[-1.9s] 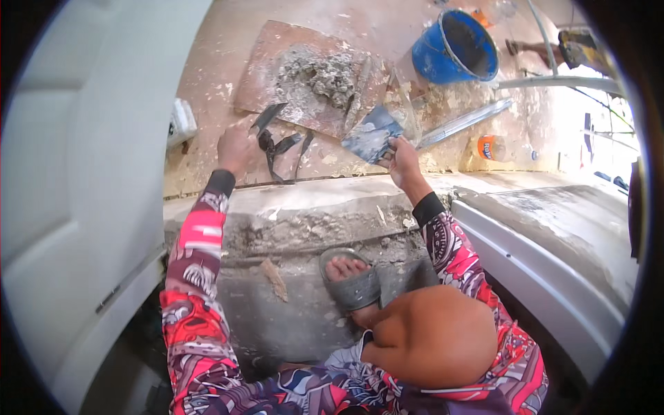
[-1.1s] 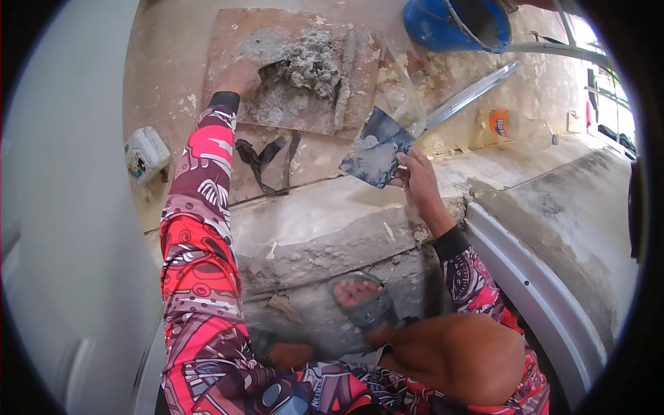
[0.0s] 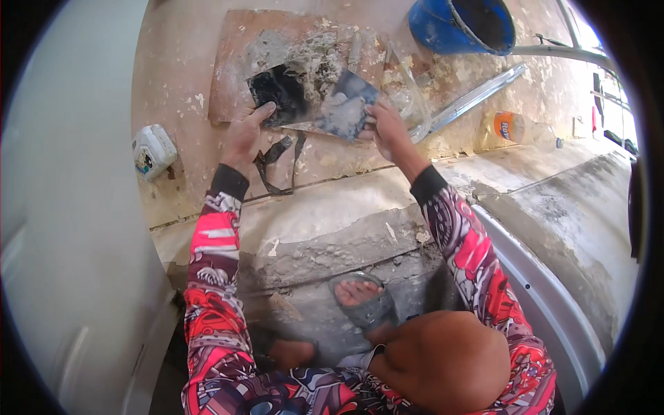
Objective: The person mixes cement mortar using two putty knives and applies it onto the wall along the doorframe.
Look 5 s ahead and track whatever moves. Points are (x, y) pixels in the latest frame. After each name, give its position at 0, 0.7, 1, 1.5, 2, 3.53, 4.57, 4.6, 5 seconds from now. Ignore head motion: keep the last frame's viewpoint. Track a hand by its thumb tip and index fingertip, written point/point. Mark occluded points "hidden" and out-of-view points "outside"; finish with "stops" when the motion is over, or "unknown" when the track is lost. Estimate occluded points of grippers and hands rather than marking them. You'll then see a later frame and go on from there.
dark steel putty knife blade: (277, 94) (307, 84) (310, 91) (289, 101) (275, 80) (253, 93) (250, 76) (249, 73) (284, 114)
blue-grey steel putty knife blade: (347, 105) (367, 123) (362, 118) (364, 122) (342, 105) (334, 92) (331, 101) (328, 101) (336, 63)
left hand: (272, 100)/(277, 91) (290, 94)/(300, 82) (297, 97)/(297, 98) (281, 100)/(283, 94) (269, 86)/(274, 76) (231, 80)/(245, 71) (232, 82)/(238, 90) (232, 83)/(237, 89) (275, 126)/(272, 122)
right hand: (368, 106)/(362, 102) (385, 126)/(377, 122) (379, 120)/(372, 117) (382, 124)/(375, 121) (364, 107)/(357, 105) (366, 89)/(363, 89) (364, 101)/(359, 98) (361, 101)/(356, 99) (370, 70)/(366, 71)

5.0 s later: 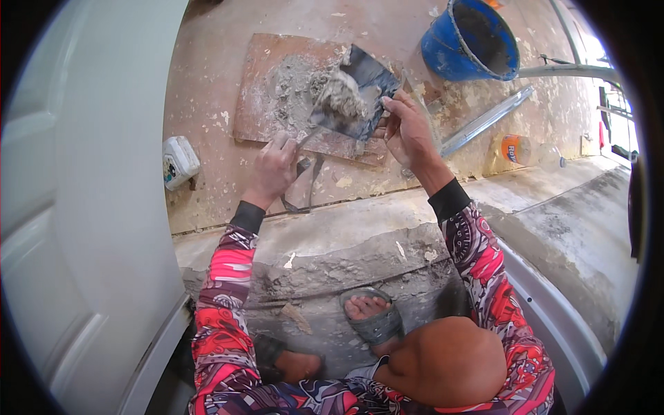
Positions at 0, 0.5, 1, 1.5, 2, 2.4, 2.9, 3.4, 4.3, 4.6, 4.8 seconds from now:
dark steel putty knife blade: (306, 138) (299, 152) (278, 128) (315, 97) (289, 104) (269, 104) (306, 130) (297, 140) (207, 252) (232, 302) (227, 347)
blue-grey steel putty knife blade: (354, 93) (348, 107) (325, 128) (343, 116) (337, 97) (364, 107) (340, 154) (329, 146) (280, 180) (286, 227) (257, 276)
left hand: (297, 149)/(295, 145) (291, 163)/(299, 161) (265, 144)/(274, 140) (282, 138)/(287, 109) (266, 138)/(273, 108) (246, 137)/(248, 128) (268, 114)/(286, 115) (278, 130)/(294, 131) (205, 271)/(192, 254) (211, 320)/(208, 318) (215, 354)/(218, 354)
right hand: (384, 100)/(380, 102) (363, 123)/(355, 122) (353, 155)/(339, 129) (370, 113)/(363, 109) (377, 103)/(372, 101) (396, 110)/(391, 108) (344, 126)/(337, 124) (353, 141)/(346, 136) (302, 155)/(287, 150) (302, 203)/(295, 203) (271, 259)/(260, 257)

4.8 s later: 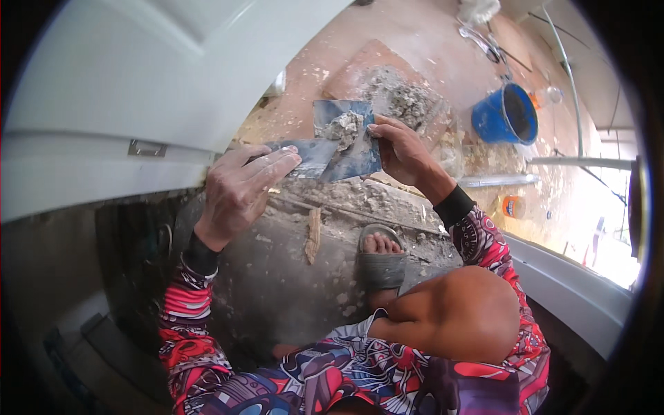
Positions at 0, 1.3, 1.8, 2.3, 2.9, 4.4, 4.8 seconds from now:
dark steel putty knife blade: (304, 158) (258, 219) (105, 259) (12, 234) (31, 212) hidden (40, 212)
blue-grey steel putty knife blade: (348, 139) (289, 147) (331, 145) (332, 156) (330, 156) (316, 163) (313, 167)
left hand: (269, 171)/(293, 156) (244, 220)/(249, 202) (113, 271)/(100, 257) (32, 220)/(10, 238) (68, 222)/(37, 223) (40, 230)/(10, 230) (74, 223)/(43, 218)
right hand: (374, 127)/(364, 124) (311, 151)/(303, 147) (357, 143)/(337, 134) (358, 150)/(338, 142) (358, 151)/(339, 143) (344, 157)/(325, 148) (340, 158)/(321, 149)

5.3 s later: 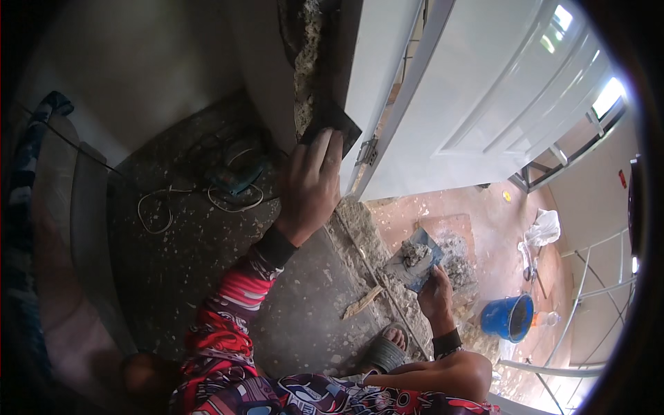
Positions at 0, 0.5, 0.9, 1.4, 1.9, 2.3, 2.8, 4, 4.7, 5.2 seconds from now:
dark steel putty knife blade: (332, 127) (328, 211) (381, 247) (390, 256) (368, 250) (365, 262) (372, 265) (378, 248) (373, 252) (383, 238)
blue-grey steel putty knife blade: (415, 259) (395, 252) (404, 253) (402, 252) (403, 250) (407, 249) (410, 245) (419, 238) (422, 232) (415, 237)
left hand: (331, 166)/(338, 135) (319, 224)/(322, 211) (351, 247)/(367, 239) (359, 253)/(385, 252) (360, 244)/(368, 239) (358, 259)/(364, 254) (366, 260)/(376, 254) (369, 244)/(378, 237) (365, 245)/(367, 245) (374, 233)/(382, 227)
right hand: (434, 267)/(427, 255) (416, 261)/(412, 255) (423, 257)/(415, 248) (420, 254)/(411, 247) (417, 250)/(408, 245) (418, 250)/(409, 246) (423, 250)/(416, 247) (431, 248)/(426, 242) (433, 241)/(426, 237) (429, 247)/(423, 242)

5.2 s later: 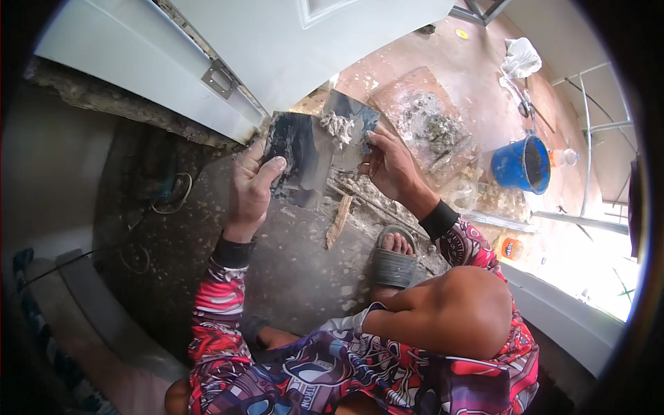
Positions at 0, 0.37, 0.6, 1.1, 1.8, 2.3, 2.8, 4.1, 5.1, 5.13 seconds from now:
dark steel putty knife blade: (298, 158) (280, 160) (285, 167) (336, 176) (272, 145) (45, 120) hidden (48, 100) (41, 113) (41, 115)
blue-grey steel putty knife blade: (349, 130) (350, 121) (357, 117) (352, 116) (356, 132) (348, 135) stops
left hand: (282, 159)/(290, 146) (267, 163)/(269, 155) (271, 167)/(273, 166) (321, 177)/(327, 163) (249, 165)/(236, 139) (48, 141)/(44, 138) unknown
right hand: (372, 132)/(362, 130) (380, 129)/(364, 121) (380, 126)/(367, 117) (376, 125)/(362, 117) (380, 134)/(365, 125) stops

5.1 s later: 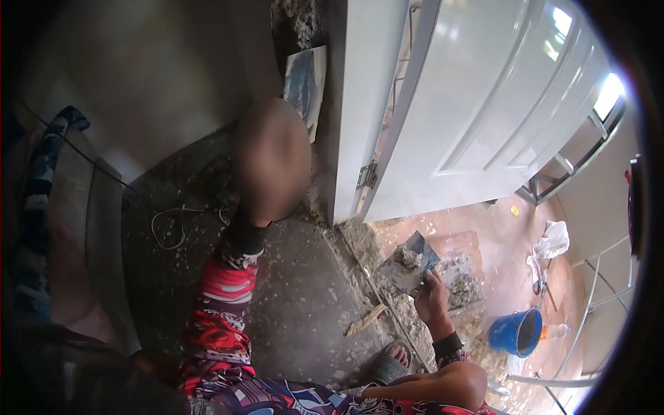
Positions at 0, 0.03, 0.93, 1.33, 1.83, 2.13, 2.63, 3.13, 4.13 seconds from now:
dark steel putty knife blade: (304, 90) (303, 92) (330, 234) (357, 258) (375, 274) (386, 284) (384, 267) (276, 99) (326, 61)
blue-grey steel putty knife blade: (409, 264) (409, 264) (396, 251) (414, 253) (405, 256) (404, 258) (417, 266) (380, 252) (380, 265)
left hand: (300, 114)/(291, 102) (296, 121)/(286, 108) (322, 243)/(324, 241) (347, 261)/(350, 263) (366, 276)/(369, 274) (376, 285)/(382, 281) (371, 263)/(378, 260) (259, 111)/(266, 111) (346, 103)/(341, 88)
right hand: (428, 272)/(423, 260) (428, 272)/(424, 260) (414, 264)/(408, 254) (429, 265)/(423, 255) (420, 260)/(412, 266) (413, 258)/(407, 263) (431, 264)/(422, 263) (406, 252)/(392, 245) (405, 262)/(395, 257)

